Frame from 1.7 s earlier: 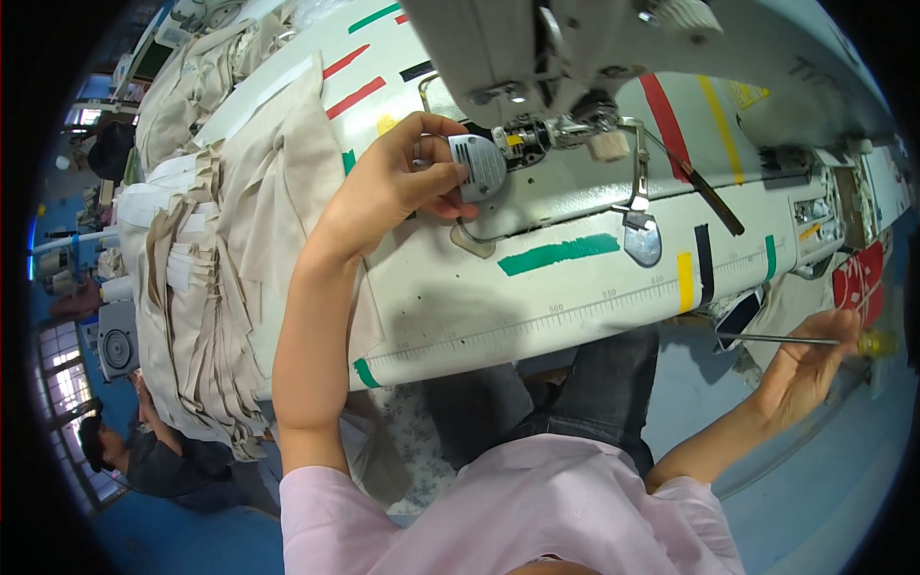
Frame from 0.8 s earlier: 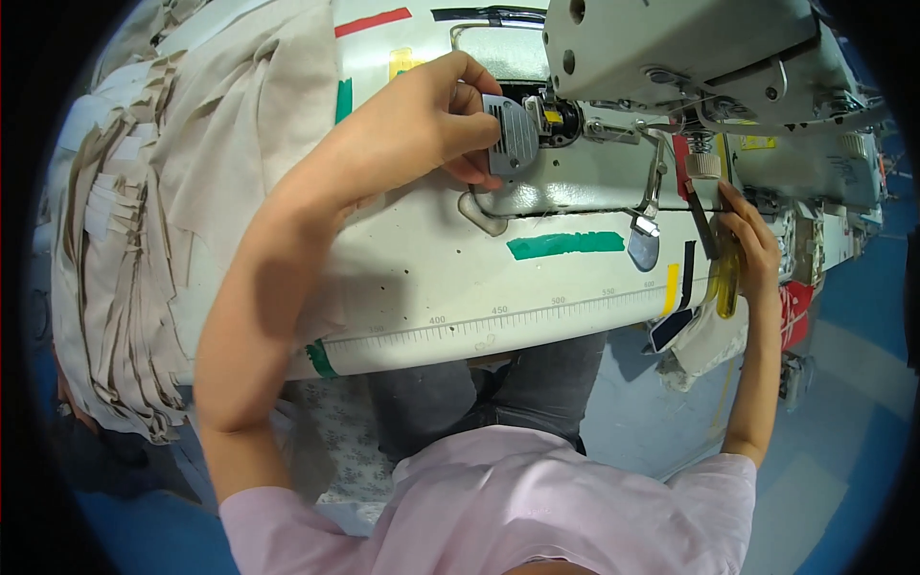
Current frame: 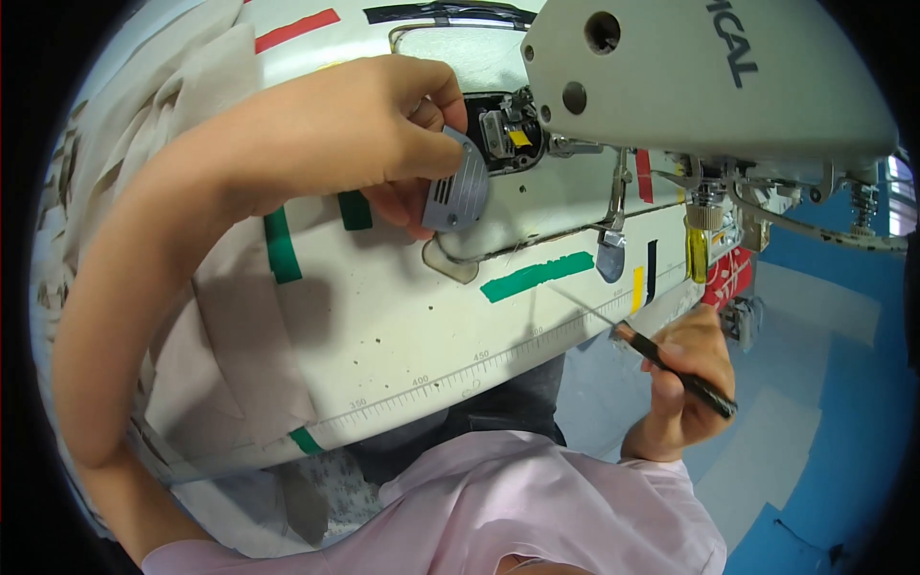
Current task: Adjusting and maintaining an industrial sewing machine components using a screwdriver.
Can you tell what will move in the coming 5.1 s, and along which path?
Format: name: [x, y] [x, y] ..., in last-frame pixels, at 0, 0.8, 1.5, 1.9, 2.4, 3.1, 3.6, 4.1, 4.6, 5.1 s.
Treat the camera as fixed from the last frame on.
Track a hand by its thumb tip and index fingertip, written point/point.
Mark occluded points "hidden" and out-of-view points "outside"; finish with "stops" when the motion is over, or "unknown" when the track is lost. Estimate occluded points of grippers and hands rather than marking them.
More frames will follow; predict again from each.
half-round metal needle plate: [459, 184] [459, 203] [426, 254] stops
thin black-handled screwdriver: [650, 351] [601, 223] [566, 235] [608, 220] [614, 216] [615, 257] [604, 244] [592, 268] [620, 231] [610, 226]
left hand: [440, 163]/[450, 143] [432, 172]/[445, 155] [448, 173]/[450, 174] [444, 177]/[459, 170] [440, 179]/[462, 160] [463, 170]/[530, 148] [445, 175]/[504, 157] [456, 176]/[504, 158] [458, 176]/[480, 164] [461, 167]/[484, 154]
right hand: [641, 395]/[660, 350] [541, 244]/[591, 191] [517, 244]/[557, 200] [544, 262]/[591, 203] [585, 263]/[610, 195] [557, 301]/[563, 249] [592, 301]/[598, 226] [569, 333]/[567, 251] [624, 288]/[615, 207] [612, 274]/[605, 204]

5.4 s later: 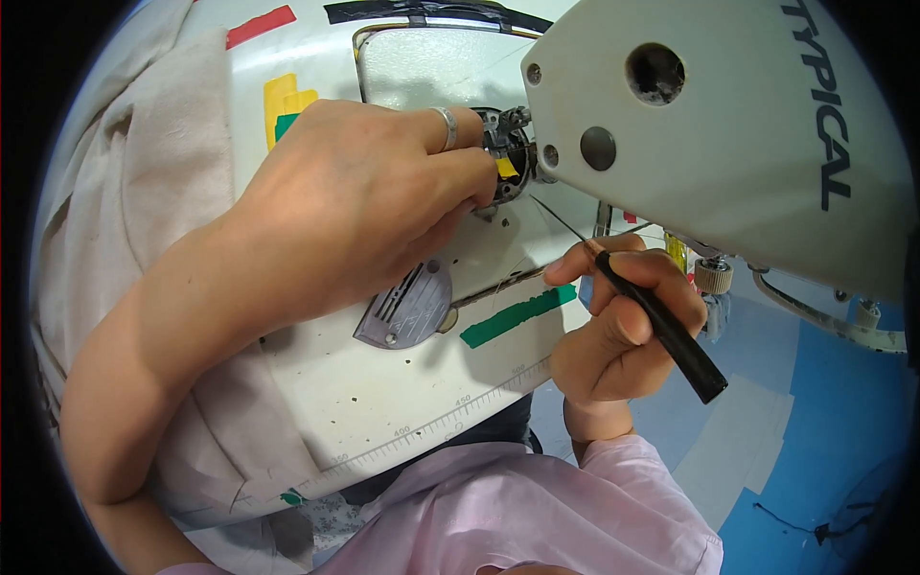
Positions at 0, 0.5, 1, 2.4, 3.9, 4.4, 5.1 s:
thin black-handled screwdriver: [634, 293] [601, 327] [609, 316] [616, 283] [624, 271] [627, 300] [614, 284]
left hand: [439, 205]/[464, 192] [428, 198]/[461, 189] [430, 183]/[475, 171] [415, 180]/[438, 165] [394, 202]/[424, 180] [402, 185]/[447, 167] [400, 196]/[435, 184]
right hand: [628, 347]/[624, 254] [586, 391]/[569, 275] [609, 385]/[579, 284] [622, 324]/[614, 255] [674, 319]/[620, 245] [624, 347]/[610, 262] [595, 321]/[599, 247]

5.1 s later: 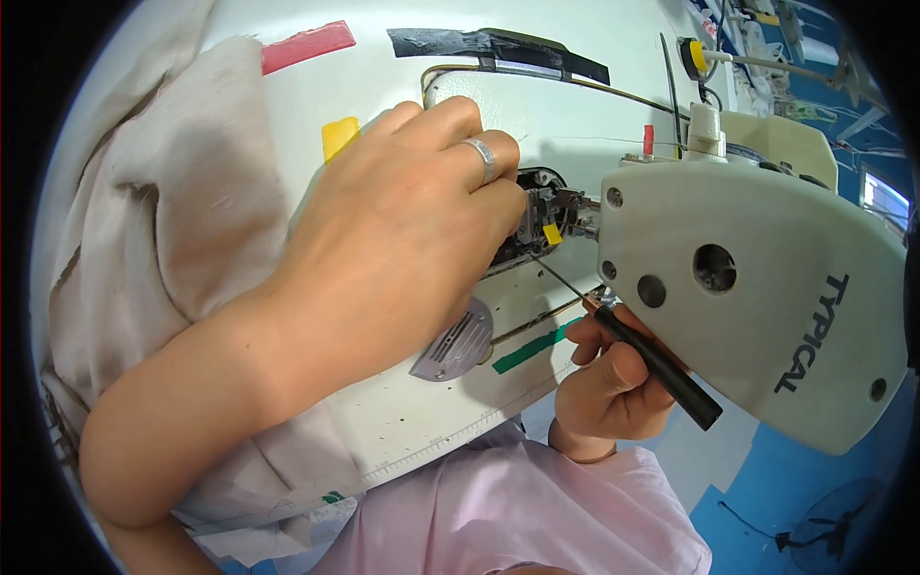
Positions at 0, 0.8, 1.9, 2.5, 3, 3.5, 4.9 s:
half-round metal needle plate: [456, 342] [456, 342] [456, 342] [456, 342] [456, 342] [453, 345] [463, 201]
thin black-handled screwdriver: [630, 338] [608, 332] [621, 341] [597, 334] [614, 373] [614, 334] [605, 351]
left hand: [452, 231]/[489, 230] [438, 240]/[479, 232] [444, 235]/[481, 227] [478, 215]/[487, 209] [496, 199]/[517, 191] [430, 377]/[462, 318] [458, 180]/[447, 139]
right hand: [614, 371]/[619, 299] [582, 348]/[586, 291] [622, 371]/[614, 299] [571, 333]/[589, 307] [597, 362]/[604, 343] [595, 333]/[613, 315] [587, 334]/[617, 336]

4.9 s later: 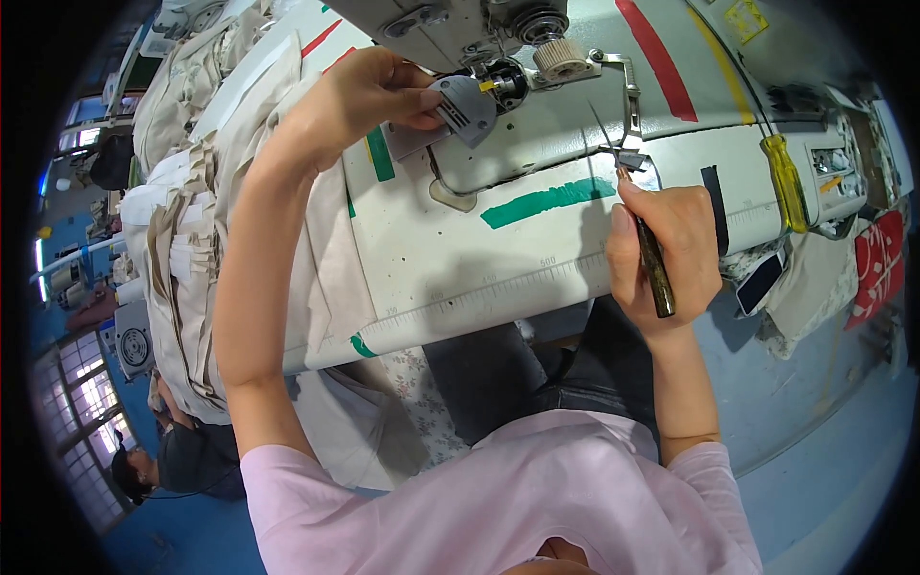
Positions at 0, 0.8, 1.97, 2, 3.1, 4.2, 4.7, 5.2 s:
half-round metal needle plate: [463, 109] [500, 93] [500, 86] stops
thin black-handled screwdriver: [640, 223] [641, 222] [639, 219] [639, 218] [635, 217] [639, 199] [712, 148] [714, 122]
left hand: [436, 92]/[445, 78] [472, 90]/[464, 82] [505, 118]/[469, 74] [509, 118]/[474, 74] [496, 126]/[474, 71] [495, 117]/[477, 64] [465, 119]/[459, 70] [445, 111]/[451, 95]
right hand: [617, 206]/[626, 183] [618, 206]/[629, 182] [615, 208]/[624, 184] [615, 208]/[625, 184] [613, 210]/[616, 176] [602, 190]/[597, 164] [686, 135]/[696, 91] [737, 178]/[740, 149]

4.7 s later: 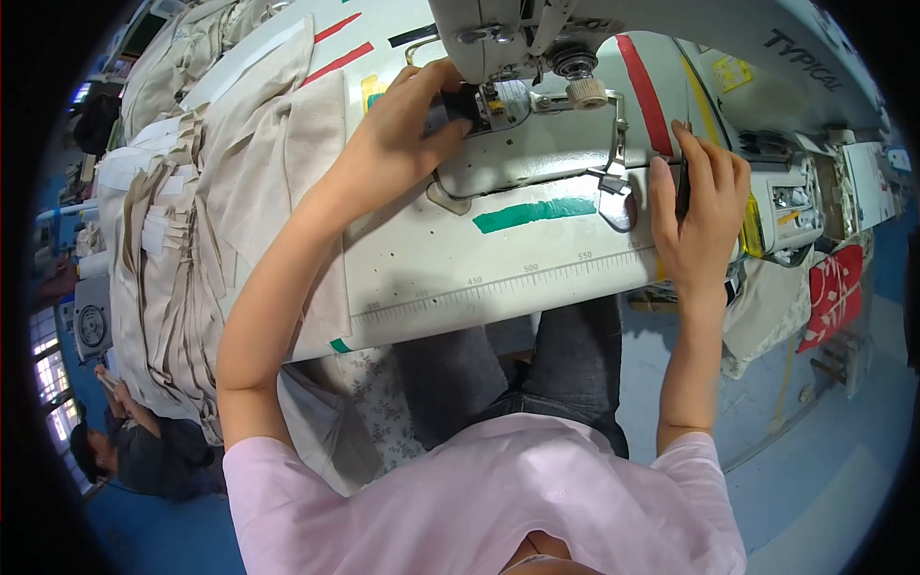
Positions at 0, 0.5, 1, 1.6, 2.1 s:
long yellow-handled screwdriver: [750, 208] [750, 208] [741, 187] [722, 176] [713, 179]
thin black-handled screwdriver: [683, 180] [687, 158] stops
left hand: [465, 129]/[468, 83] [448, 119]/[456, 105] [461, 102]/[454, 101] [440, 96]/[441, 85] [429, 97]/[426, 86]
right hand: [662, 166]/[676, 130] [703, 207]/[708, 182] [747, 211]/[756, 189] [722, 204]/[742, 186] [790, 216]/[794, 208]

